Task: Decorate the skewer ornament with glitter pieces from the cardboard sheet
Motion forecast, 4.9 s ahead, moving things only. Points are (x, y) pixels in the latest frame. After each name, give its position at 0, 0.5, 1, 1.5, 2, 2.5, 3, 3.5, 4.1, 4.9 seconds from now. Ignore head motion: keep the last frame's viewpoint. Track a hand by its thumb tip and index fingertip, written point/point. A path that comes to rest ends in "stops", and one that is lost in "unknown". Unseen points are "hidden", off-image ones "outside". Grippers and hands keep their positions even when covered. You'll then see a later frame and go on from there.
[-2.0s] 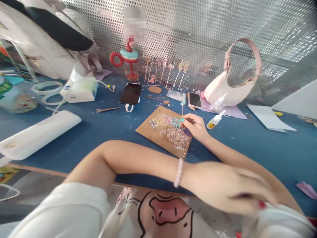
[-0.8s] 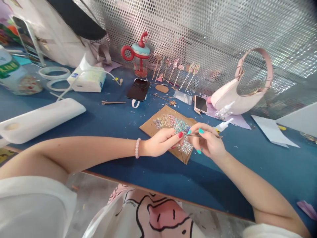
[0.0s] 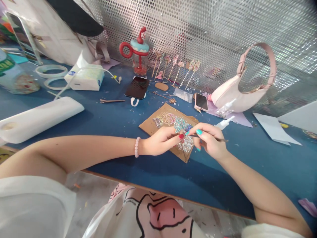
teal glitter skewer ornament: (181, 134) (180, 133) (180, 133) (180, 132) (182, 139) (182, 138) (181, 133) (181, 131) (178, 124) (177, 135)
curved metal tweezers: (206, 138) (209, 139) (211, 141) (196, 136) (203, 132) (200, 130) (200, 131) (195, 131) (206, 134) (187, 156)
left hand: (187, 136)/(176, 145) (186, 134)/(176, 143) (187, 135)/(176, 143) (187, 143)/(178, 149) (185, 148)/(182, 155) (185, 146)/(180, 153) (188, 140)/(179, 146) (189, 140)/(180, 144) (186, 125)/(173, 140) (186, 134)/(168, 151)
right hand: (196, 131)/(187, 135) (196, 132)/(188, 136) (198, 135)/(189, 139) (185, 139)/(184, 133) (190, 128)/(188, 136) (188, 127)/(188, 135) (186, 129)/(185, 135) (185, 128)/(184, 130) (194, 131)/(188, 136) (184, 159)/(185, 162)

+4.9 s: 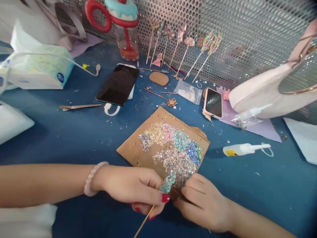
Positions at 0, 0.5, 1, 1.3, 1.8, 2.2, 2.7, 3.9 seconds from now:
teal glitter skewer ornament: (167, 186) (168, 187) (168, 183) (168, 193) (167, 209) (166, 202) (168, 197) (164, 169)
curved metal tweezers: (183, 197) (191, 183) (198, 189) (199, 194) (185, 205) (191, 203) (187, 196) (212, 189)
left hand: (181, 200)/(147, 220) (179, 205)/(146, 213) (176, 200)/(153, 218) (168, 209)/(148, 219) (155, 224)/(144, 231) (158, 213)/(144, 222) (159, 208)/(146, 222) (142, 165)/(144, 170)
right hand: (178, 204)/(178, 207) (186, 181)/(181, 181) (187, 184)/(183, 182) (186, 192)/(186, 193) (178, 215)/(172, 218) (182, 205)/(177, 210) (180, 197)/(175, 201) (200, 188)/(185, 175)

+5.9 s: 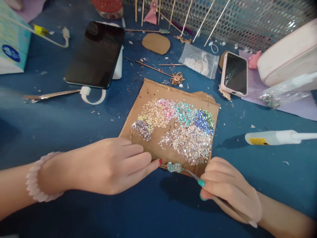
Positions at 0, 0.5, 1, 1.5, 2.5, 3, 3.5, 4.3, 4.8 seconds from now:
curved metal tweezers: (218, 199) (224, 202) (203, 199) (216, 220) (228, 208) (225, 176) (228, 179) (217, 173) (214, 173)
right hand: (205, 191)/(203, 193) (212, 191)/(207, 194) (194, 205)/(208, 210) (200, 211)/(215, 218) (211, 200)/(206, 195) (205, 166)/(207, 171) (205, 171)/(207, 173) (198, 170)/(200, 171) (196, 172)/(197, 170)

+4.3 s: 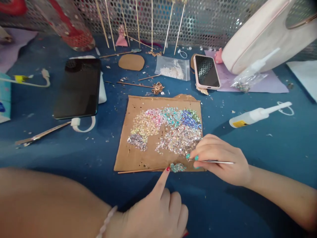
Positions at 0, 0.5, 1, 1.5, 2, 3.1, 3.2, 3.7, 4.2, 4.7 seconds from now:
curved metal tweezers: (211, 161) (208, 162) (210, 164) (215, 165) (215, 165) (216, 166) (216, 166) (216, 166) (217, 167) (217, 169)
left hand: (186, 225)/(170, 214) (184, 221)/(169, 216) (183, 222)/(170, 216) (184, 219)/(170, 218) (181, 214)/(169, 215) (177, 218)/(169, 220) (178, 218)/(169, 220) (181, 222)/(170, 220) (183, 225)/(170, 218) (181, 225)/(172, 218)
right hand: (195, 164)/(196, 164) (193, 166)/(194, 164) (193, 166)/(193, 165) (198, 169)/(198, 169) (197, 168)/(198, 166) (196, 169)/(198, 167) (196, 168)/(199, 166) (198, 168)/(199, 169) (198, 169)/(200, 170) (198, 170)/(200, 171)

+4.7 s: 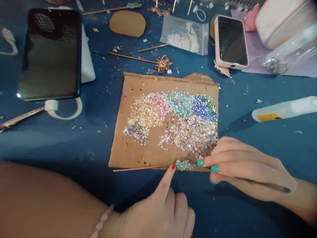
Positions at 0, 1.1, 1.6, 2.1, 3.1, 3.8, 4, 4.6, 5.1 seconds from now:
curved metal tweezers: (243, 179) (243, 184) (243, 184) (244, 187) (233, 169) (216, 163) (216, 163) (237, 169) (239, 179)
left hand: (183, 222)/(174, 215) (179, 207)/(173, 215) (179, 212)/(174, 219) (179, 212)/(174, 216) (188, 219)/(177, 204) (189, 220)/(180, 204) (186, 218)/(178, 206) (179, 215)/(174, 212) (186, 221)/(167, 225)
right hand: (214, 176)/(216, 178) (215, 181)/(217, 181) (214, 180)/(215, 181) (211, 178)/(214, 181) (207, 170)/(207, 170) (195, 164)/(195, 165) (195, 165)/(195, 166) (210, 170)/(209, 172) (216, 180)/(215, 179)

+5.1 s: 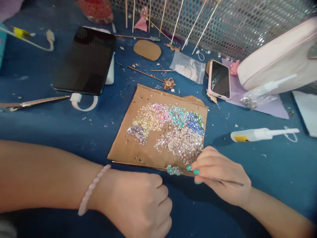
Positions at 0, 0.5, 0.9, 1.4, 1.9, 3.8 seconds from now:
left hand: (167, 219)/(150, 219) (164, 218)/(149, 216) (166, 214)/(151, 213) (168, 208)/(153, 209) (166, 202)/(154, 207) (166, 161)/(156, 174)

